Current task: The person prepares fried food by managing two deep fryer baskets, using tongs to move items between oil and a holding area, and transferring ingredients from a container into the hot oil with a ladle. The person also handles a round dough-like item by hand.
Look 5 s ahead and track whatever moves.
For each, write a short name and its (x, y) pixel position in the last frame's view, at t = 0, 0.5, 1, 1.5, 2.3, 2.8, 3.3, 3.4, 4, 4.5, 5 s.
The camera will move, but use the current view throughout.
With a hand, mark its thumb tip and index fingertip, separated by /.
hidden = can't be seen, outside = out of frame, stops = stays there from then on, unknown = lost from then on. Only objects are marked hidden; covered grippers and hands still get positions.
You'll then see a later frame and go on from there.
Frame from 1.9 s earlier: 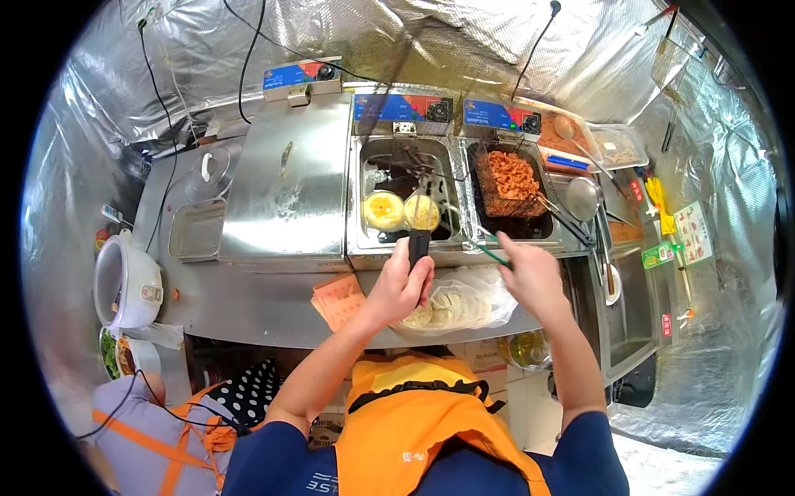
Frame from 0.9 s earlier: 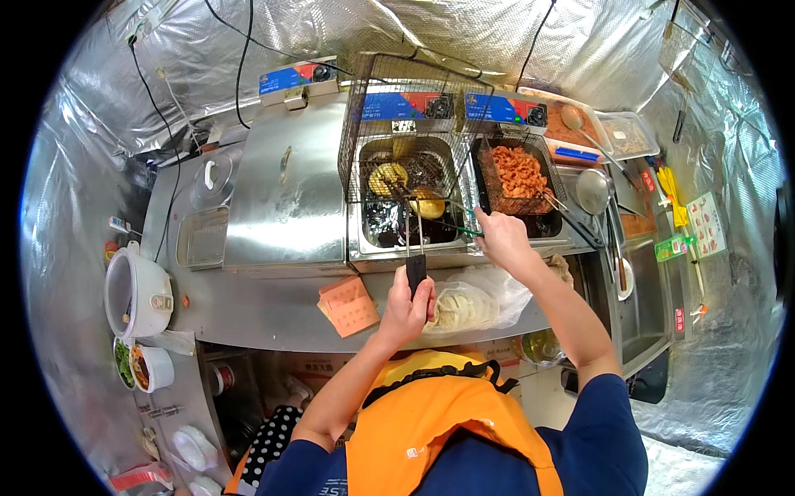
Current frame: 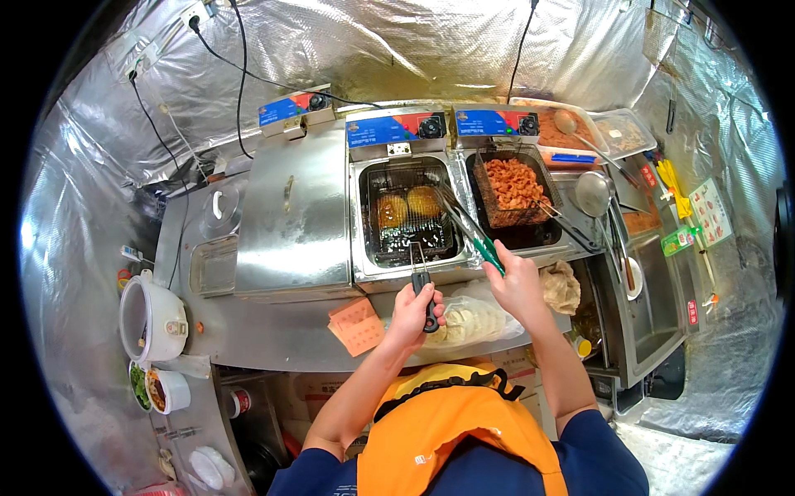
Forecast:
green-handled tongs: (472, 231) (428, 247) stops
left hand: (430, 283)/(431, 290) (420, 311)/(437, 311) (409, 391)/(406, 388) (406, 404)/(402, 397) (418, 396)/(414, 390) (346, 413)/(347, 414) (297, 390)/(299, 390) (281, 392)/(286, 392) (268, 404)/(277, 401) (357, 455)/(363, 444) (401, 455)/(407, 452)
right hand: (485, 264)/(495, 245) (449, 273)/(465, 245) (507, 362)/(514, 346) (486, 390)/(492, 372) (484, 384)/(492, 365) (430, 361)/(428, 345) (340, 356)/(340, 343) (328, 364)/(328, 351) (298, 380)/(301, 369) (435, 455)/(426, 450) (515, 438)/(511, 428)

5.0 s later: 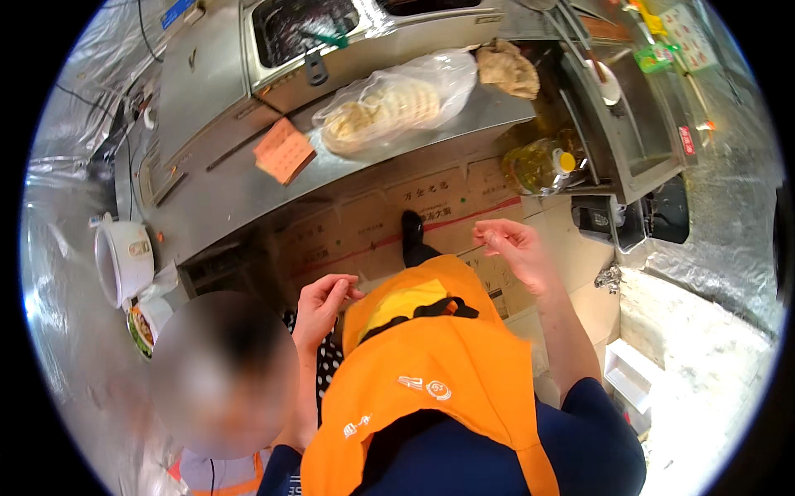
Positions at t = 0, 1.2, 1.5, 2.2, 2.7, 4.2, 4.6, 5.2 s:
left hand: (346, 283)/(356, 280) (440, 156)/(442, 149) (476, 138)/(480, 136) (561, 350)/(562, 347) (609, 392)/(605, 389) (611, 470)/(603, 473) (604, 468)/(598, 467) (605, 469)/(600, 466)
right hand: (486, 238)/(478, 227) (507, 131)/(513, 112) (552, 244)/(566, 240) (553, 419)/(553, 418) (598, 473)/(595, 473) (612, 462)/(613, 468) stops

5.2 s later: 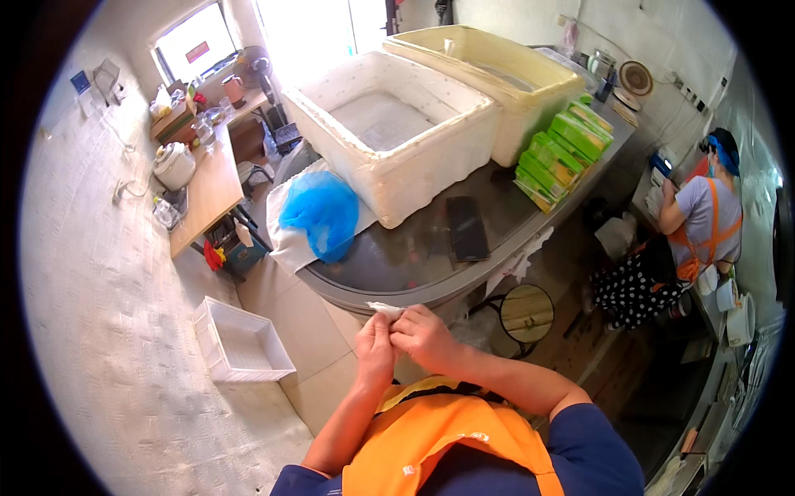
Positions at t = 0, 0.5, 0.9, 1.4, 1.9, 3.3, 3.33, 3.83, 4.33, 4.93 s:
white paper towel: (386, 311) (377, 255) (377, 255) (377, 255) (377, 255) hidden hidden hidden hidden hidden
left hand: (377, 314)/(397, 320) (410, 399)/(415, 396) (387, 402)/(395, 399) (395, 431)/(405, 426) (468, 483)/(473, 482) (666, 437)/(661, 438) (667, 439)/(661, 440) (661, 439)/(658, 433) (684, 425)/(683, 422) (685, 476)/(677, 478)
right hand: (399, 346)/(395, 339) (425, 404)/(416, 401) (383, 408)/(381, 406) (408, 429)/(404, 423) outside outside outside outside outside (678, 488)/outside

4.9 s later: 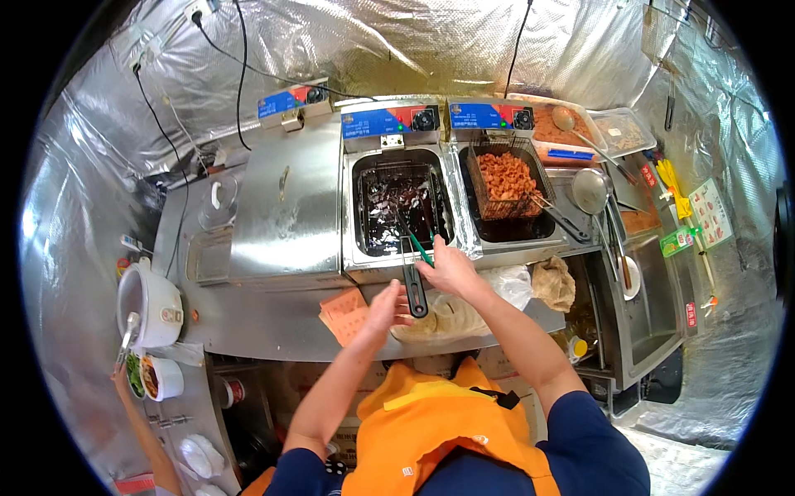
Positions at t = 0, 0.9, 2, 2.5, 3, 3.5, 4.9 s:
green-handled tongs: (419, 241) (450, 237) (426, 236) (559, 152) (533, 171) (533, 178) (535, 180)
left hand: (397, 281)/(409, 293) (413, 288)/(415, 293) (377, 303)/(389, 303) (358, 335)/(375, 339) (405, 374)/(422, 369) (406, 383)/(421, 381) (434, 363)/(443, 364)
right hand: (421, 264)/(442, 244) (463, 266)/(476, 260) (445, 275)/(454, 246) (575, 168)/(570, 152) (538, 163)/(533, 159) (547, 189)/(556, 186) (543, 188)/(552, 184)

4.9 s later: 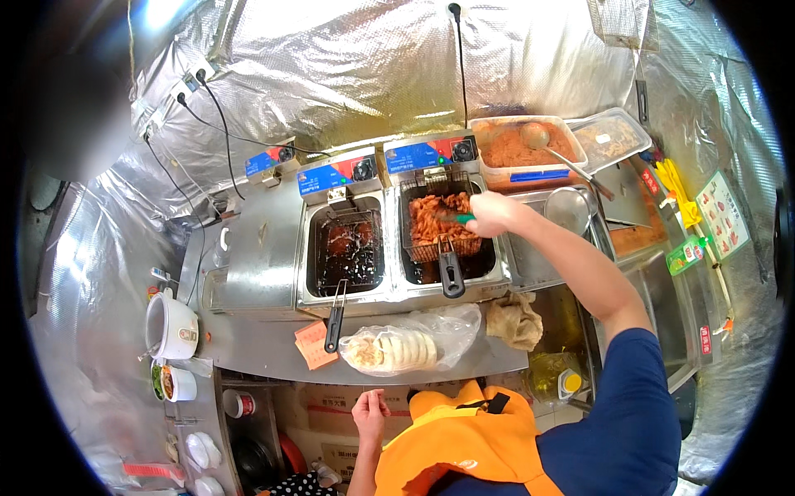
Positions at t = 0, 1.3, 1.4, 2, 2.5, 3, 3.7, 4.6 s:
green-handled tongs: (457, 217) (458, 196) (457, 193) (465, 194) (450, 162) (456, 178) (482, 243) (465, 218)
wire fryer basket of fried meat pieces: (442, 223) (441, 221) (434, 208) (427, 191) (417, 156) (418, 174) (416, 181) (410, 149)
left hand: (370, 392)/(381, 394) (431, 233)/(437, 235) (431, 246)/(436, 249) (434, 285)/(435, 286) (433, 267)/(433, 260) (428, 280)/(426, 271) (412, 292)/(412, 279) (407, 268)/(406, 256)
right hand: (471, 223)/(487, 217) (480, 212)/(495, 205) (482, 214)/(497, 206) (479, 221)/(495, 200) (475, 197)/(491, 164) (478, 212)/(493, 192) (485, 274)/(492, 272) (460, 233)/(464, 238)

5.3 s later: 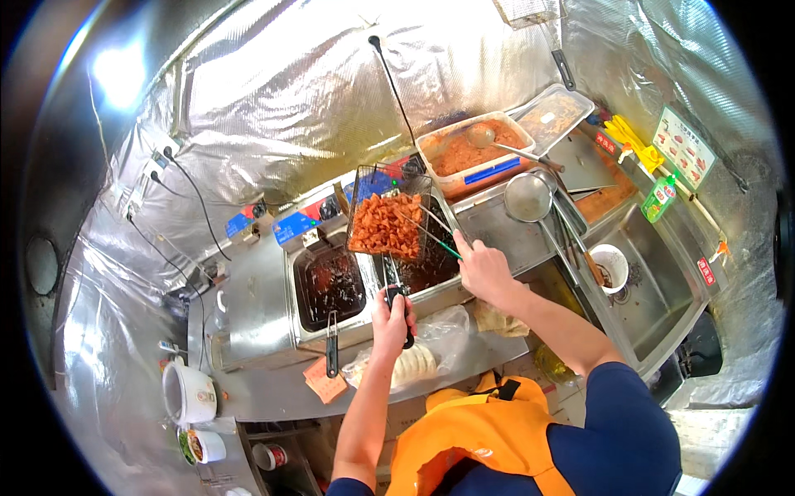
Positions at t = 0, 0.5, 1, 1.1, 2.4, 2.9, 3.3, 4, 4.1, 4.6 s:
green-handled tongs: (437, 236) (408, 182) (399, 188) (405, 194) (452, 248) (426, 223) (395, 180) (394, 157) (388, 144) (423, 227)
wire fryer basket of fried meat pieces: (386, 219) (359, 189) (361, 199) (368, 210) (365, 206) (378, 226) (348, 197) (340, 170) (340, 156) (404, 236)
left hand: (399, 298)/(395, 291) (378, 284)/(376, 273) (385, 286)/(382, 279) (389, 288)/(386, 282) (382, 288)/(379, 281) (400, 305)/(394, 296) (388, 289)/(382, 278) (387, 273)/(380, 260) (385, 272)/(378, 257) (413, 290)/(413, 291)
right hand: (461, 265)/(460, 234) (433, 217)/(443, 186) (424, 216)/(431, 183) (425, 226)/(432, 197) (476, 264)/(467, 249) (452, 245)/(453, 215) (421, 206)/(426, 175) (421, 188)/(427, 160) (419, 183)/(424, 151) (443, 249)/(448, 224)

